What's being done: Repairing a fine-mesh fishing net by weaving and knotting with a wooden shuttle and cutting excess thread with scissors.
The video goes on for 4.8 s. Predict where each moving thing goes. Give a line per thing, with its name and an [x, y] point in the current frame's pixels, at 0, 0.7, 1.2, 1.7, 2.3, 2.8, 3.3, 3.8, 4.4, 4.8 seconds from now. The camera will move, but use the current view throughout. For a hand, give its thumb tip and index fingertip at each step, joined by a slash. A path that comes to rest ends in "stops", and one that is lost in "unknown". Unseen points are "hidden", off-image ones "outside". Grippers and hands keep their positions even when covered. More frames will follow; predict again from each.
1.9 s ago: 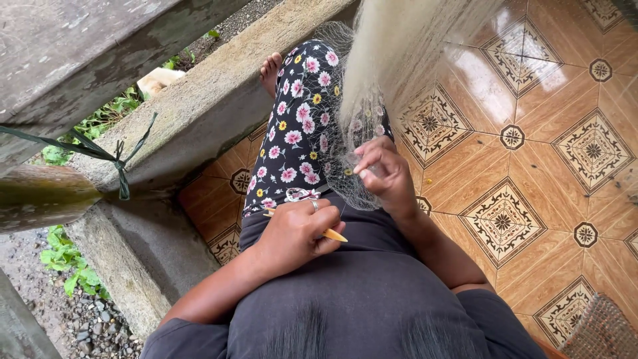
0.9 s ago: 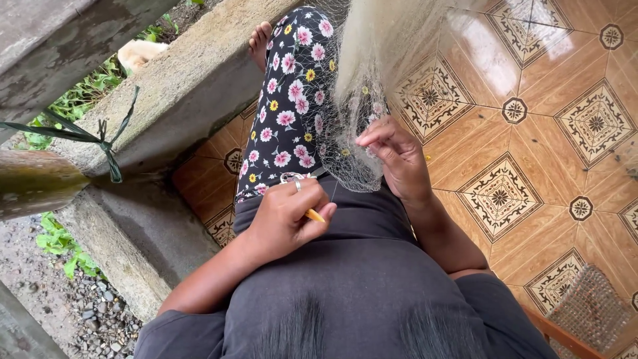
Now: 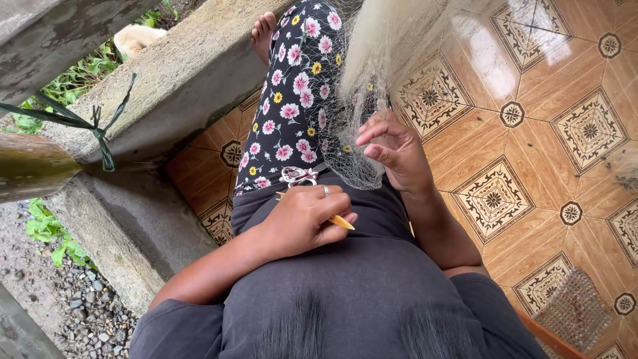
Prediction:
wooden netting shuttle: [319, 212] [272, 171] [274, 173] [253, 185] [298, 212] [313, 208] [315, 205] stops
white-handled scissors: [307, 175] [307, 175] [309, 170] [294, 188] [339, 205] [346, 198] [349, 194] [355, 187] stops
fine-mesh white fishing net: [369, 75] [367, 78] [358, 78] [361, 74] [362, 74] [366, 69] [364, 66] [361, 61] [365, 62] [366, 64]
left hand: [353, 215]/[341, 219] [288, 161]/[305, 147] [304, 178]/[302, 169] [278, 197]/[279, 192] [328, 231]/[335, 222] [345, 220]/[351, 200] [344, 218]/[353, 188] [350, 209]/[350, 179] stops
right hand: [365, 150]/[361, 143] [372, 146]/[373, 147] [349, 141]/[352, 140] [356, 142]/[360, 145] [391, 144]/[387, 145] [395, 147]/[388, 148] [397, 147]/[389, 147] [395, 156]/[387, 157] [396, 162]/[385, 157] [393, 164]/[384, 159]

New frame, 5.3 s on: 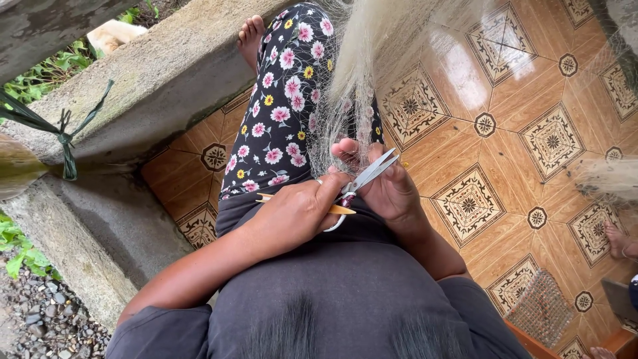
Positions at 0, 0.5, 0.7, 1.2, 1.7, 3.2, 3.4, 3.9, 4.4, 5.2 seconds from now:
wooden netting shuttle: [307, 204] [307, 205] [306, 204] [300, 204] [295, 207] [274, 183] [288, 166] [255, 180] [266, 173] [283, 168]
white-handled scissors: [349, 191] [349, 192] [347, 192] [343, 193] [341, 197] [332, 164] [333, 159] [311, 183] [299, 187] [301, 185]
fine-mesh white fishing net: [361, 72] [361, 73] [360, 73] [360, 73] [357, 71] [363, 85] [361, 86] [361, 83] [354, 82] [376, 64]
left hand: [338, 212]/[346, 180] [335, 213]/[346, 180] [333, 215]/[345, 182] [328, 216]/[339, 185] [325, 220]/[337, 191] [315, 192]/[310, 177] [329, 183]/[310, 168] [299, 198]/[280, 198] [290, 185]/[276, 190] [322, 171]/[314, 142]
right hand: [385, 169]/[375, 165] [385, 171]/[375, 168] [386, 169]/[376, 166] [383, 167]/[375, 164] [384, 160]/[375, 161] [393, 126]/[409, 103] [389, 120]/[399, 102] [414, 75]/[431, 46] [399, 92]/[406, 74] [433, 107]/[451, 82]

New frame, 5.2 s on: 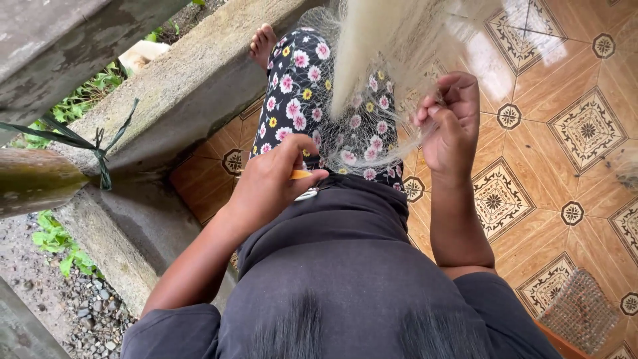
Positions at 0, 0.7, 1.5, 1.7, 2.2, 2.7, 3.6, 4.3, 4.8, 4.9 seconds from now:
wooden netting shuttle: [284, 175] [277, 207] [298, 206] [304, 207] [299, 199] [294, 196] [297, 132] [248, 163] [255, 156] [254, 154]
fine-mesh white fishing net: [371, 70] [362, 75] [356, 83] [359, 81] [349, 81] [357, 78] [359, 81] [369, 79] stops
left hand: [322, 176]/[312, 149] [329, 207]/[325, 206] [344, 207]/[340, 206] [349, 209]/[345, 207] [343, 199]/[339, 198] [333, 189]/[329, 189] [323, 117]/[322, 119] [251, 144]/[285, 125] [240, 123]/[280, 120] [231, 119]/[276, 116]
right hand: [430, 108]/[446, 83] [396, 124]/[401, 108] [396, 138]/[392, 135] [380, 161]/[358, 127] [387, 140]/[370, 137] [391, 136]/[390, 141] [385, 128]/[379, 115] [431, 102]/[429, 104] [449, 94]/[443, 99] [448, 95]/[443, 101]

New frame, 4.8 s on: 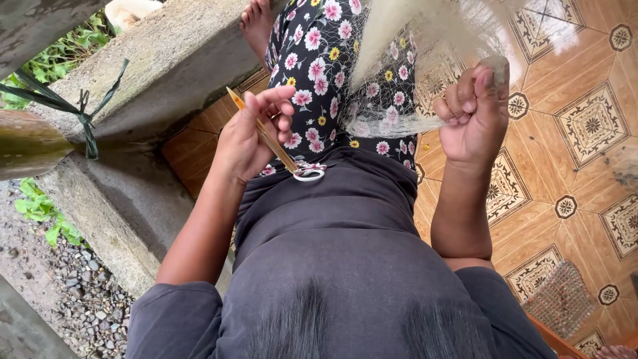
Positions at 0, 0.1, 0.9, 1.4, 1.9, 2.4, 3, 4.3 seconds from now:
wooden netting shuttle: [263, 133] [261, 130] [312, 97] [299, 95] [281, 136] [298, 134] [297, 153] [294, 142]
fine-mesh white fishing net: [397, 52] [398, 52] [393, 48] [387, 57] [378, 71] [375, 75] [382, 82] [376, 71]
left hand: [248, 94]/[292, 93] [238, 89]/[287, 88] [349, 110]/[340, 70] [331, 84]/[328, 94] [317, 121]/[315, 121] [331, 125]/[327, 127] [335, 141]/[333, 141] [327, 131]/[322, 131]
right hand: [489, 75]/[479, 80] [488, 76]/[480, 83] [419, 82]/[409, 83] [419, 86]/[410, 87] [402, 125]/[398, 127] [424, 137]/[448, 125] [401, 139]/[378, 131] [395, 158]/[385, 126]

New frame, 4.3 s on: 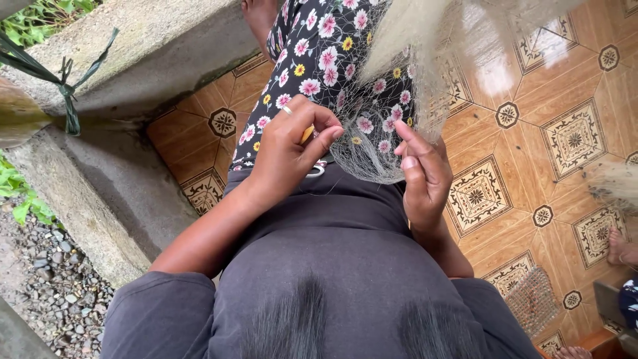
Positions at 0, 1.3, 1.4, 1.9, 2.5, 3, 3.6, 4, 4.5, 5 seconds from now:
wooden netting shuttle: [306, 135] [341, 153] [341, 155] [338, 144] [337, 134] [349, 106] [335, 111] [315, 113] [313, 111] [316, 94]
fine-mesh white fishing net: [399, 68] [403, 77] [404, 78] [407, 78] [405, 79] [412, 75] [413, 68] [401, 67] [395, 67] [384, 57]
left hand: [342, 126]/[337, 126] [379, 152]/[377, 147] [376, 153]/[376, 148] [370, 145]/[370, 134] [375, 134]/[388, 125] [378, 107]/[369, 112] [370, 116]/[367, 118] [352, 127]/[351, 117] [348, 116]/[348, 119] [347, 92]/[350, 97]
right hand: [408, 160]/[400, 126] [416, 156]/[399, 136] [416, 156]/[398, 138] [423, 153]/[409, 140] [426, 153]/[418, 149] [424, 143]/[434, 146] [423, 128]/[416, 135] [413, 113]/[436, 99] [404, 109]/[401, 109] [329, 177]/[318, 163]

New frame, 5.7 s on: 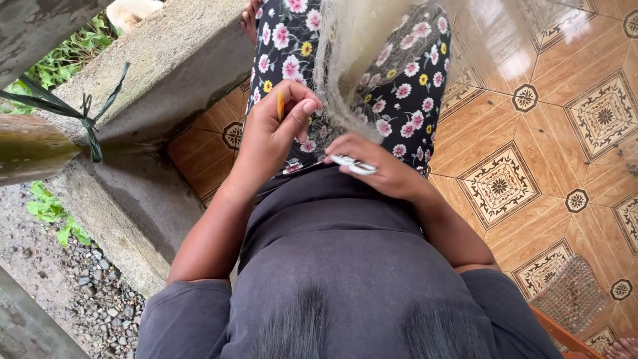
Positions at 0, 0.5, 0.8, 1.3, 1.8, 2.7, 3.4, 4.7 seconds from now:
wooden netting shuttle: [280, 108] [279, 116] [277, 127] [262, 121] [275, 108] [270, 119] [282, 87] [314, 72]
white-handled scissors: [349, 164] [345, 143] [348, 72] [339, 101] [332, 177] [315, 169] stops
fine-mesh white fishing net: [354, 55] [344, 60] [344, 33] [347, 40] [353, 46] [356, 37] [364, 36] outside
left hand: [312, 101]/[320, 105] [311, 107]/[319, 111] [310, 120]/[315, 127] [296, 115]/[305, 116] [308, 103]/[317, 107] [304, 116]/[311, 117] [312, 84]/[320, 88] [342, 73]/[345, 82]
right hand: [340, 167]/[326, 160] [343, 151]/[338, 158] [342, 75]/[339, 78] [339, 113]/[328, 114] [325, 182]/[318, 182] [324, 97]/[319, 72] [402, 100]/[402, 87] [404, 97]/[381, 101]

